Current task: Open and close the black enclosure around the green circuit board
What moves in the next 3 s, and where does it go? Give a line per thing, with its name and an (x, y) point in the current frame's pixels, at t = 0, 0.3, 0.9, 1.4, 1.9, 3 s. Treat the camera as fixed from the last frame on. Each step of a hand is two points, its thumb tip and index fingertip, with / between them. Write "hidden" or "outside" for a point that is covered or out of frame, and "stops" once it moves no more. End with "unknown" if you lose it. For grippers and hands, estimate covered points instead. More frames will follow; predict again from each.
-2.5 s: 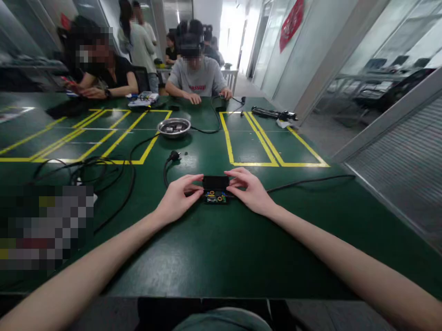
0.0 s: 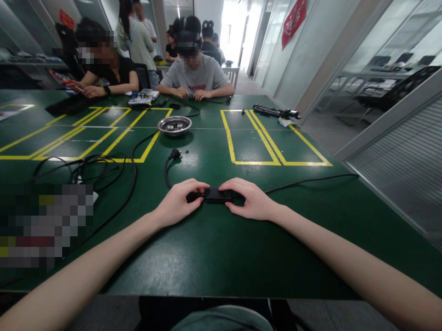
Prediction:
left hand: (200, 198)/(210, 190) (204, 204)/(215, 188) (211, 205)/(215, 195) (215, 208)/(216, 197) (217, 207)/(218, 195) (215, 207)/(213, 197)
right hand: (228, 203)/(219, 195) (227, 203)/(218, 193) (223, 205)/(215, 197) (221, 210)/(216, 197) stops

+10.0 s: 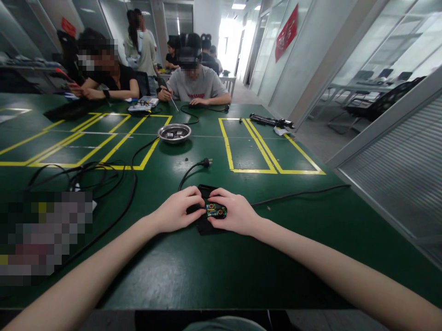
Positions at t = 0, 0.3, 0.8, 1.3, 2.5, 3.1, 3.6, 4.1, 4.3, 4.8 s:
black enclosure base: (210, 228) (210, 228) (212, 228) (209, 222) (209, 218) (209, 218) (209, 218) (209, 218) (210, 219) (213, 213)
green circuit board with power cord: (216, 211) (212, 208) (210, 208) (211, 208) (214, 222) (210, 214) (210, 215) (209, 216) (210, 215) (213, 210)
left hand: (203, 211)/(204, 210) (199, 209)/(196, 211) (198, 208)/(199, 205) (198, 206)/(207, 196) (195, 226)/(191, 227) (193, 215)/(191, 217) (190, 219)/(189, 219) (192, 218)/(188, 221) (194, 216)/(191, 220) (197, 208)/(198, 212)
right hand: (209, 219)/(206, 206) (216, 223)/(209, 202) (224, 223)/(217, 195) (219, 221)/(213, 196) (233, 212)/(235, 221) (229, 210)/(229, 216) (226, 212)/(226, 216) (227, 212)/(228, 218) (228, 212)/(228, 218) (228, 209)/(228, 214)

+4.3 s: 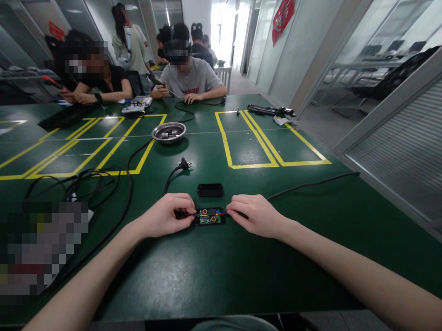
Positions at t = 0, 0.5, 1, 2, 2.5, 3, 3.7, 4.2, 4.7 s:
left hand: (194, 218)/(191, 222) (196, 209)/(198, 213) (196, 209)/(199, 211) (194, 196)/(196, 195) (200, 196)/(202, 192) (200, 195)/(200, 194) (200, 196)/(200, 197) stops
right hand: (229, 211)/(229, 216) (229, 208)/(230, 213) (229, 206)/(229, 210) (228, 202)/(223, 200) (226, 194)/(221, 188) (227, 194)/(222, 191) (227, 195)/(223, 192) (228, 192)/(223, 194) (227, 195)/(224, 196)

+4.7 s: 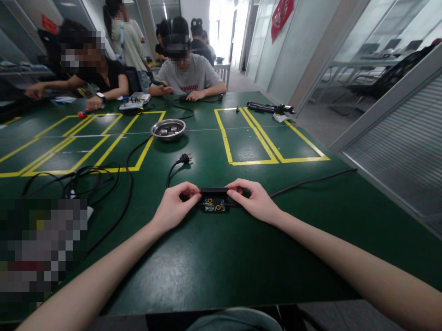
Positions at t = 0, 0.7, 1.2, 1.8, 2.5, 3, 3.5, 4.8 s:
black enclosure lid: (214, 192) (214, 196) (213, 200) (214, 202) (214, 202) (215, 203) (219, 204) (219, 204)
left hand: (201, 195)/(200, 196) (197, 197)/(200, 201) (203, 196)/(203, 199) (204, 199)/(205, 199) (208, 198)/(202, 204) (208, 197)/(200, 205) (213, 203)/(213, 197) (218, 212)/(215, 202)
right hand: (227, 191)/(224, 192) (227, 199)/(223, 195) (228, 210)/(222, 205) (227, 212)/(216, 203) (223, 207)/(218, 210) (222, 207)/(220, 210) (219, 214)/(216, 207) (230, 206)/(216, 199)

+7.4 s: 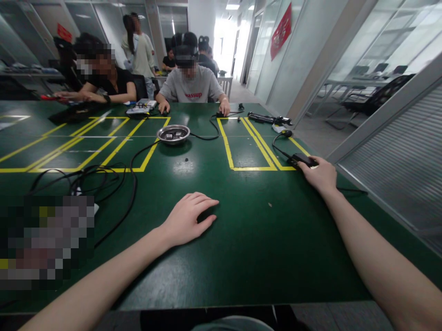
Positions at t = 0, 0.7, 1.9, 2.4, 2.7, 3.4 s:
black enclosure lid: (303, 159) hidden hidden hidden (217, 206) (214, 200)
black enclosure base: (301, 165) (295, 165) hidden (233, 199) (226, 252) (226, 252)
green circuit board with power cord: hidden (303, 167) hidden (240, 188) (225, 228) (221, 215)
left hand: (214, 216)/(219, 205) (214, 217)/(219, 208) (215, 217)/(219, 213) (214, 213)/(220, 205) (220, 231)/(213, 222) (209, 215)/(208, 217)

